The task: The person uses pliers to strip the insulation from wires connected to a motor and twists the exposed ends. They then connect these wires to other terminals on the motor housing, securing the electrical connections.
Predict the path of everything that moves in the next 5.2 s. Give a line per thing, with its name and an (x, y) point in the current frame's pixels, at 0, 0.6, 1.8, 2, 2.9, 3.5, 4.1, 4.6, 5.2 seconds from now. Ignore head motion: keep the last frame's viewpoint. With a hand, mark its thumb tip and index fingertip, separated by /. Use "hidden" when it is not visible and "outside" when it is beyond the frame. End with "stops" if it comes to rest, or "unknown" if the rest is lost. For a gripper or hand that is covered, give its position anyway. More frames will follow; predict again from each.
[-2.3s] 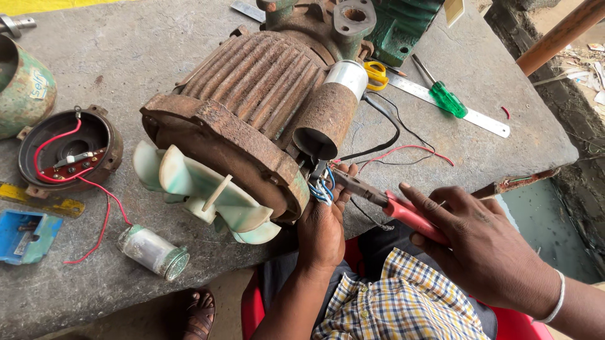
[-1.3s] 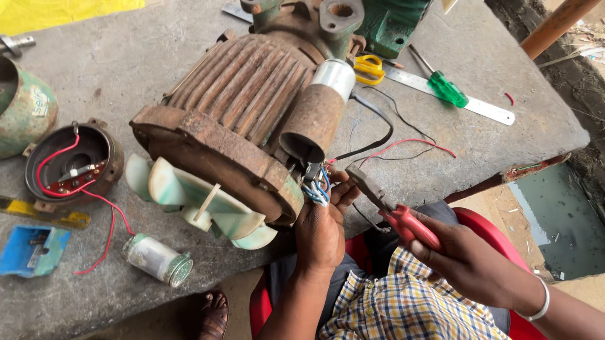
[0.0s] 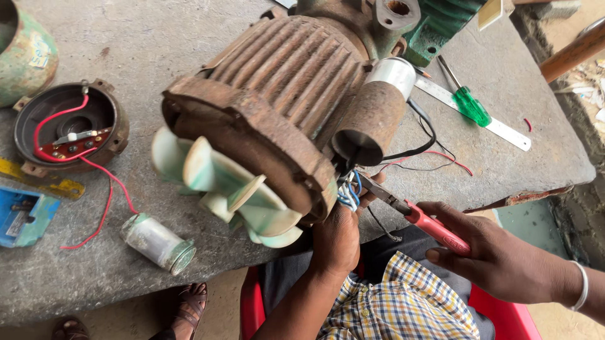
red-handled pliers: (408, 211) (445, 231) (437, 221) (430, 227) (410, 215) (426, 213) (423, 221) (407, 217) (445, 189)
red motor lead wire: (372, 215) (359, 195) (367, 186) (379, 177) (351, 180) (356, 168) stops
left hand: (345, 184)/(360, 169) (347, 210)/(338, 184) (378, 232)/(378, 211) (406, 207)/(412, 191) (410, 196)/(408, 185) (389, 196)/(406, 181) (401, 192)/(402, 180) (395, 198)/(397, 185) (406, 200)/(405, 185)
right hand: (431, 259)/(417, 206) (463, 265)/(431, 236) (455, 250)/(417, 237) (449, 256)/(411, 242) (417, 252)/(394, 237) (430, 248)/(409, 236) (428, 259)/(413, 229) (411, 255)/(407, 217) (447, 227)/(451, 190)

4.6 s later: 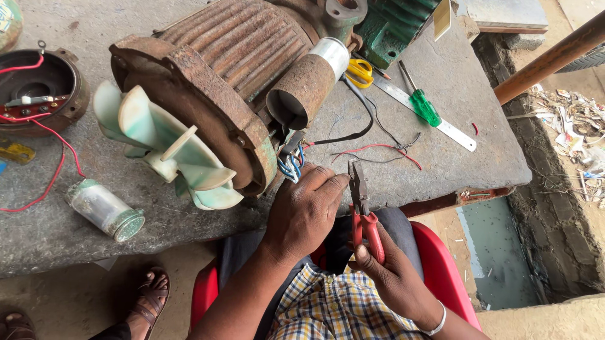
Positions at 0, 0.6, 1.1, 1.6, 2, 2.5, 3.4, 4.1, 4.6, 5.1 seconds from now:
red-handled pliers: (362, 213) (398, 189) (398, 156) stops
left hand: (342, 190)/(344, 177) (350, 191)/(350, 176) (350, 183)/(350, 174) (348, 188)/(354, 176) (347, 186)/(350, 175) stops
right hand: (361, 249)/(364, 215) (397, 224)/(405, 190) (362, 193)/(357, 183) (363, 194)/(365, 186) (366, 185)/(366, 173) (364, 182)/(354, 174) (359, 179)/(351, 177) (359, 180)/(359, 176) stops

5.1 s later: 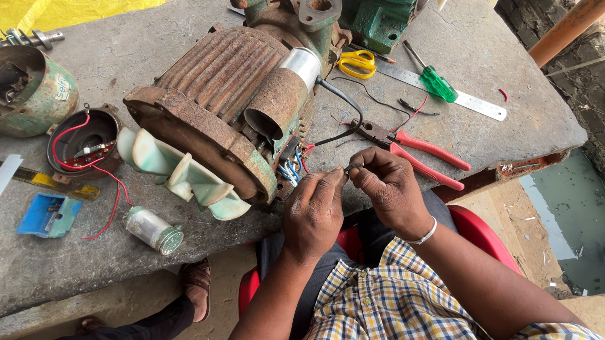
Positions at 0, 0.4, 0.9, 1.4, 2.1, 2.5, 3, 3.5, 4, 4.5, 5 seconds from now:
red motor lead wire: (305, 167) (303, 165) (306, 164) (306, 166) (304, 166) (304, 167) (305, 168) (305, 167) (306, 166) (353, 188) (350, 183)
left hand: (341, 180)/(338, 168) (335, 179)/(338, 169) (340, 191)/(349, 180) (338, 191)/(345, 182) (337, 190)/(343, 174) (337, 182)/(340, 169) (337, 184)/(342, 171) (337, 184)/(341, 170) (338, 188)/(344, 172) (334, 190)/(338, 176) (335, 194)/(341, 175)
right hand: (353, 174)/(352, 171) (357, 166)/(355, 159) (362, 179)/(361, 193) (362, 182)/(360, 190) (359, 195)/(357, 182) (360, 198)/(362, 191) (356, 190)/(359, 193) (361, 200)/(368, 193) (393, 227)/(400, 228) (455, 260)/(465, 265) (562, 229)/(569, 216)

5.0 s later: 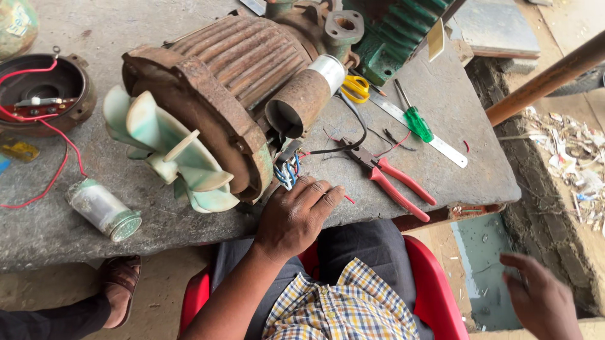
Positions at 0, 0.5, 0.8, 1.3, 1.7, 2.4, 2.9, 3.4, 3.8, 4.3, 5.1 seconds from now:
red-handled pliers: (381, 171) (381, 171) (381, 171) (425, 186) (373, 235) (362, 225) (362, 225) (357, 225) (352, 216) (350, 220) (443, 182)
red motor lead wire: (347, 197) (348, 197) (351, 196) (349, 193) (350, 190) (306, 180) (306, 176) (309, 179) (301, 167) (307, 169) (303, 177)
left hand: (329, 205)/(339, 188) (331, 204)/(340, 188) (339, 200)/(344, 188) (341, 198)/(341, 183) (345, 195)/(344, 186) (341, 201)/(346, 190) (337, 203)/(343, 190) (334, 201)/(337, 188) (366, 211)/(329, 195) (366, 207)/(329, 205) (345, 202)/(341, 193)
right hand: (502, 271)/(509, 260) (520, 209)/(512, 199) (509, 203)/(521, 183) (430, 230)/(418, 191) (379, 268)/(360, 248) (357, 259)/(354, 233) (351, 259)/(357, 227) (341, 254)/(359, 213) (356, 245)/(346, 227) (362, 251)/(343, 226) (442, 188)/(448, 169)

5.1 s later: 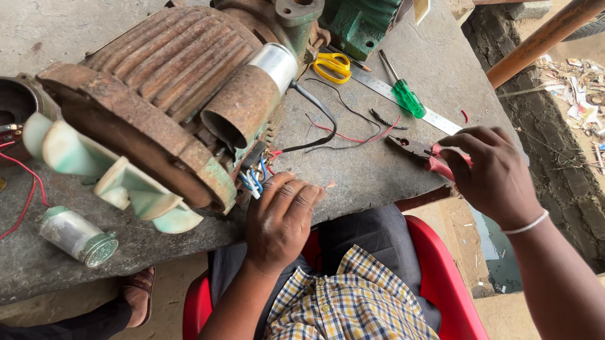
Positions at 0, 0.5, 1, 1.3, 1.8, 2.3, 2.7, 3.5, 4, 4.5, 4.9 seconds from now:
red-handled pliers: (433, 157) (436, 154) (436, 154) (436, 154) (436, 154) (436, 154) (436, 154) (436, 154) (444, 166) (461, 216) (389, 239)
red motor lead wire: (273, 172) (288, 185) stops
thin black wire: (359, 114) (339, 146) (410, 223) (367, 224) (348, 220) (335, 206) (379, 202) (358, 231) (343, 252) (355, 225) (362, 207)
left hand: (322, 193)/(316, 184) (312, 223)/(303, 210) (363, 260)/(356, 228) (351, 235)/(356, 231) (244, 222)/(236, 214) (259, 210)/(251, 204) (259, 210)/(244, 198) (394, 246)/(395, 224) (352, 219)/(356, 209) (356, 216)/(355, 206) (359, 214)/(357, 209)
right hand: (431, 165)/(437, 142) (340, 150)/(340, 144) (423, 219)/(412, 213) (372, 263)/(366, 267) (400, 229)/(398, 226) (398, 216)/(395, 209) (422, 204)/(415, 201) (435, 207)/(428, 203) (460, 203)/(455, 196) (446, 249)/(427, 226) (387, 269)/(378, 251)

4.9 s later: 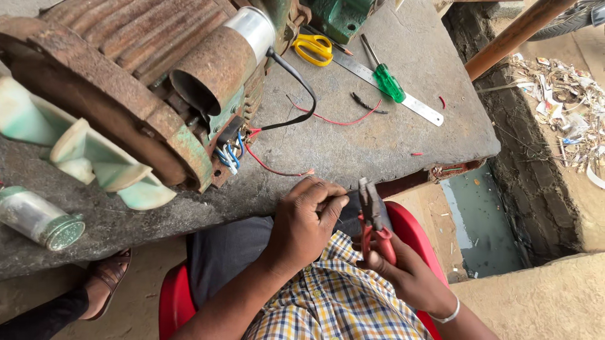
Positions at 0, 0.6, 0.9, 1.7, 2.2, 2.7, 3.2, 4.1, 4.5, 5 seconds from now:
red-handled pliers: (375, 227) (370, 224) (372, 228) (397, 196) (373, 139) stops
red motor lead wire: (271, 171) (271, 171) (271, 171) (271, 171) (251, 177) (252, 157) (276, 177) stops
thin black wire: (348, 193) hidden hidden (363, 217) (351, 222) (316, 218) (316, 162) (323, 163) (327, 169) (275, 213)
left hand: (344, 198)/(343, 194) (345, 204)/(345, 196) (346, 204)/(344, 203) (360, 209)/(326, 220) (275, 205)/(273, 210) (247, 177)/(245, 171) (233, 171)/(247, 158) (233, 170)/(236, 151) (244, 173)/(243, 163) (240, 168)/(221, 148)
right hand: (372, 256)/(364, 239) (355, 247)/(362, 219) (357, 247)/(367, 209) (383, 218)/(378, 198) (370, 153)/(372, 131) (308, 200)/(295, 185) (330, 160)/(329, 151) stops

